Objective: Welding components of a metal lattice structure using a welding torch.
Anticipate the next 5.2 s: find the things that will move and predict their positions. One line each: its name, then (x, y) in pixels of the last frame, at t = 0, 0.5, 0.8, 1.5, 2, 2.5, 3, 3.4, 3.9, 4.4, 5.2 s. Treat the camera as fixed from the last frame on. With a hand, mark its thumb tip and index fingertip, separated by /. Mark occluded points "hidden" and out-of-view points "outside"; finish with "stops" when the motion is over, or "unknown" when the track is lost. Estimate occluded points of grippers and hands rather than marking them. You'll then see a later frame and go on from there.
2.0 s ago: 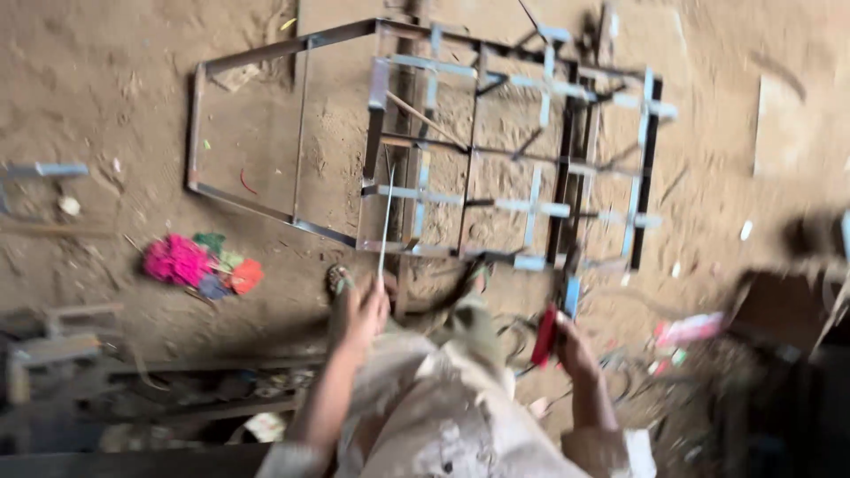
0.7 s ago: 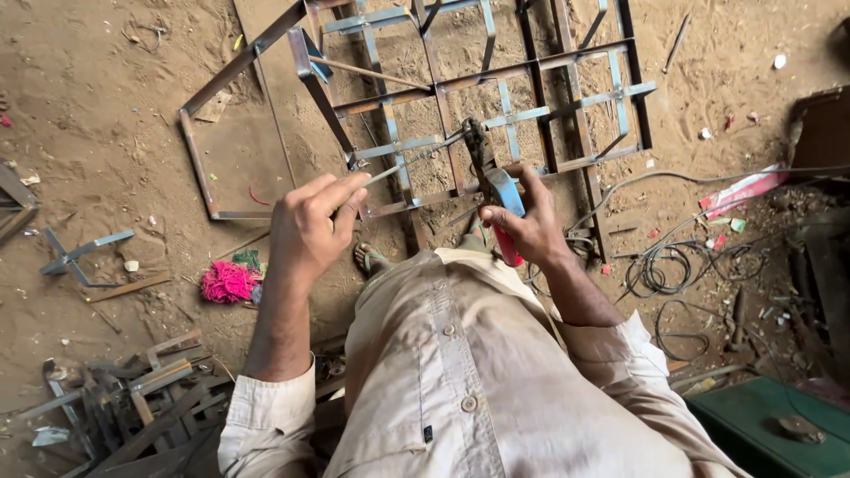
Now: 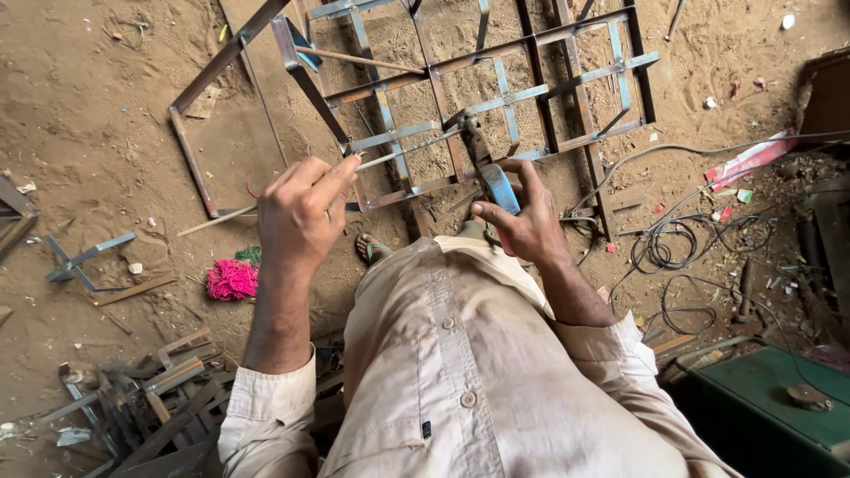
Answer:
red and blue electrode holder: (490, 178) (493, 170) (520, 160) (587, 175) (571, 145) (491, 149) (458, 126) (451, 123) (460, 162) (446, 128) (440, 128)
welding electrode rod: (325, 179) (334, 172) (367, 163) (460, 157) (562, 61) (439, 86) (367, 103) (343, 105) (334, 135) (342, 103) (331, 99)
left hand: (352, 177)/(357, 158) (360, 166)/(367, 153) (389, 159)/(401, 142) (468, 148)/(473, 140) (471, 143)/(457, 111) (400, 170)/(397, 153) (423, 290)/(386, 279) (421, 278)/(386, 270) (421, 272)/(386, 267) stops
right hand: (472, 209)/(499, 165) (477, 200)/(503, 161) (503, 193)/(525, 155) (617, 195)/(570, 206) (579, 166)/(547, 166) (483, 182)/(474, 168) (459, 139)/(443, 145) (453, 134)/(435, 141) (467, 183)/(461, 195) (450, 141)/(434, 151) (444, 140)/(426, 150)

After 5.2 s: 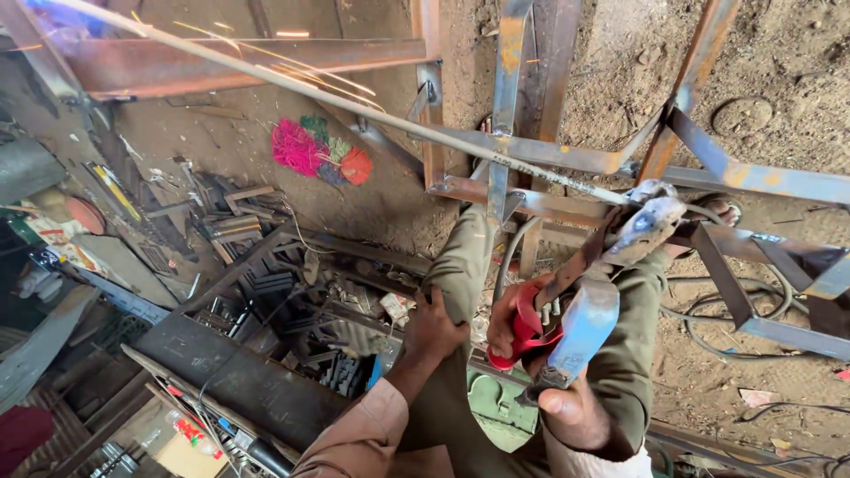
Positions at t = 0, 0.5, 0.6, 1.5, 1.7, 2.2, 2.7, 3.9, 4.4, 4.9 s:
red and blue electrode holder: (584, 285) (574, 285) (572, 283) (555, 273) (556, 272) (547, 273) (543, 274) (507, 312) (493, 305) (497, 297)
welding electrode rod: (339, 101) (339, 99) (346, 97) (368, 84) (364, 86) (361, 89) (355, 95) (354, 136) (330, 152) hidden
right hand: (542, 399)/(522, 305) (538, 393)/(505, 308) (534, 390)/(505, 300) (543, 372)/(516, 287) (537, 367)/(511, 284) (523, 362)/(497, 278) (516, 360)/(496, 293) (459, 380)/(472, 323) (449, 376)/(449, 342) (449, 372)/(457, 310)

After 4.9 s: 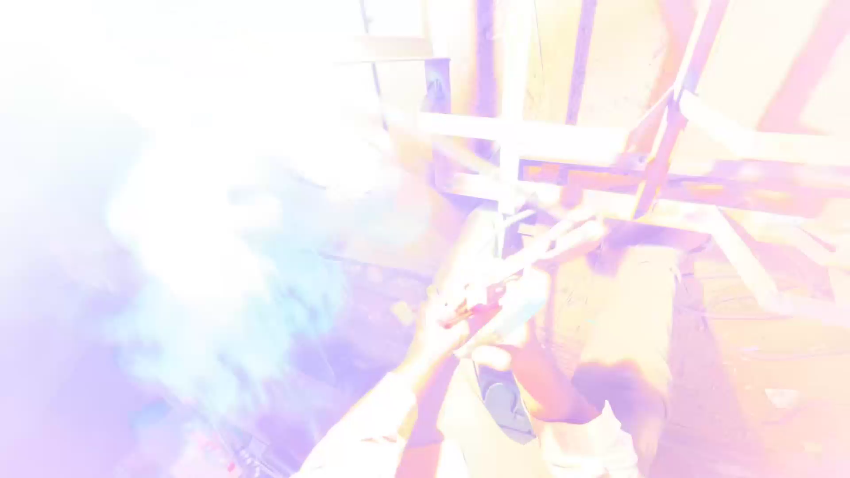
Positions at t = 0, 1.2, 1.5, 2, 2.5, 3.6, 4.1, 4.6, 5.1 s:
red and blue electrode holder: (511, 281) (500, 291) (497, 290) (498, 279) (498, 272) (845, 328) (633, 250) (618, 191) (631, 173)
welding electrode rod: hidden (344, 134) (341, 136) (333, 123) (339, 118) hidden (583, 98) (578, 65) (596, 58)
left hand: (481, 321)/(457, 289) (487, 312)/(463, 283) (482, 316)/(447, 286) (483, 310)/(462, 271) (466, 307)/(435, 271) (506, 342)/(464, 312) (503, 343)/(467, 319) (497, 341)/(463, 317) (495, 342)/(462, 317)
right hand: (466, 358)/(472, 297) (454, 359)/(465, 309) (453, 359)/(463, 306) (458, 354)/(460, 316) (448, 343)/(456, 278) (830, 424)/outside (654, 308)/(698, 267) (625, 246)/(666, 210) (641, 225)/(681, 193)

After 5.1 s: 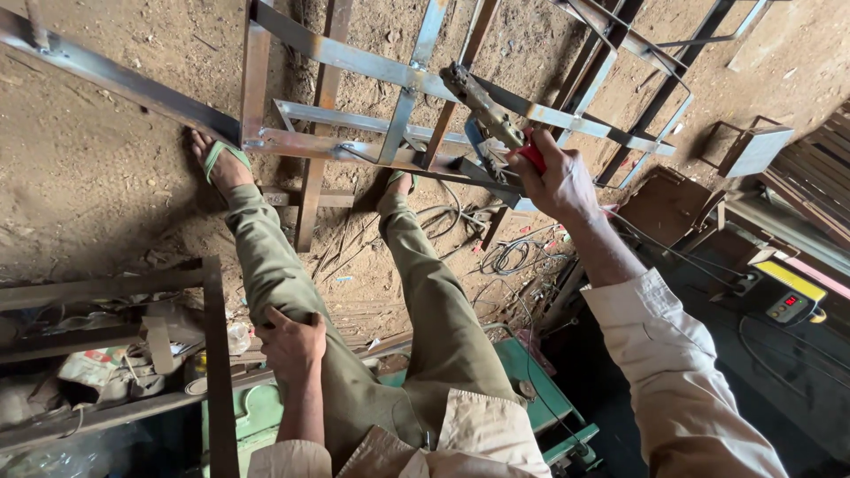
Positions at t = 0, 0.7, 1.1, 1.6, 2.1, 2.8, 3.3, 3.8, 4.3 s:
welding electrode rod: (470, 31) (467, 37) (465, 38) (466, 42) (465, 44) (466, 48) (465, 48) (466, 48) (466, 32)

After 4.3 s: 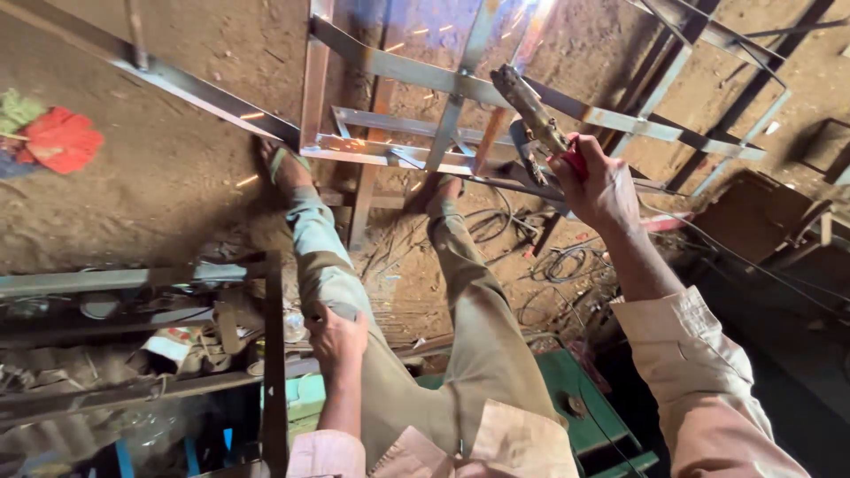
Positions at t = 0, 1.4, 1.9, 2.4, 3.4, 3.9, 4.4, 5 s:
red and blue electrode holder: (538, 123) (713, 252) (562, 323) (466, 315) (196, 295) (214, 185) (66, 232) (132, 100)
welding electrode rod: (522, 33) hidden hidden hidden (346, 234) (323, 141) (259, 120) (304, 35)
right hand: (555, 162)/(564, 141) (664, 291)/(696, 276) (521, 351)/(549, 344) (432, 340)/(442, 343) (104, 221)/(129, 279) (133, 144)/(159, 197) outside/(51, 263) outside/(103, 141)

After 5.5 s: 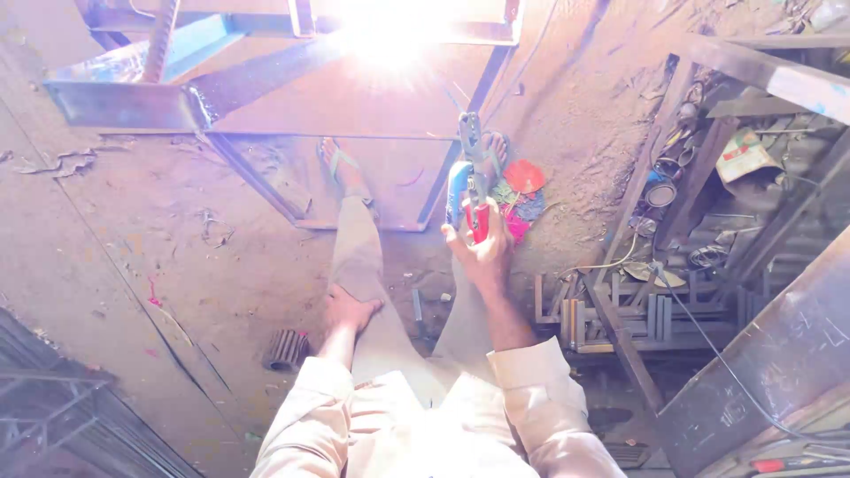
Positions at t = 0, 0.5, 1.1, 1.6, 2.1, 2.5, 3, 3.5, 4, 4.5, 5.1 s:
red and blue electrode holder: (469, 179) (471, 181) (476, 179) (476, 177) (478, 176) (479, 176) (479, 175) (482, 171) (488, 160) (495, 148) (482, 142)
welding electrode rod: (438, 82) (439, 84) (443, 81) (449, 82) (447, 82) (447, 81) (448, 84) (447, 82) (450, 76) (449, 68) (437, 66)
right hand: (445, 230)/(483, 199) (447, 230)/(483, 200) (451, 226)/(480, 201) (454, 223)/(477, 202) (455, 223)/(481, 202) (456, 222)/(481, 202) (456, 221)/(480, 202) (459, 220)/(484, 199) (468, 212)/(492, 192) (477, 200)/(501, 179) (465, 195)/(494, 176)

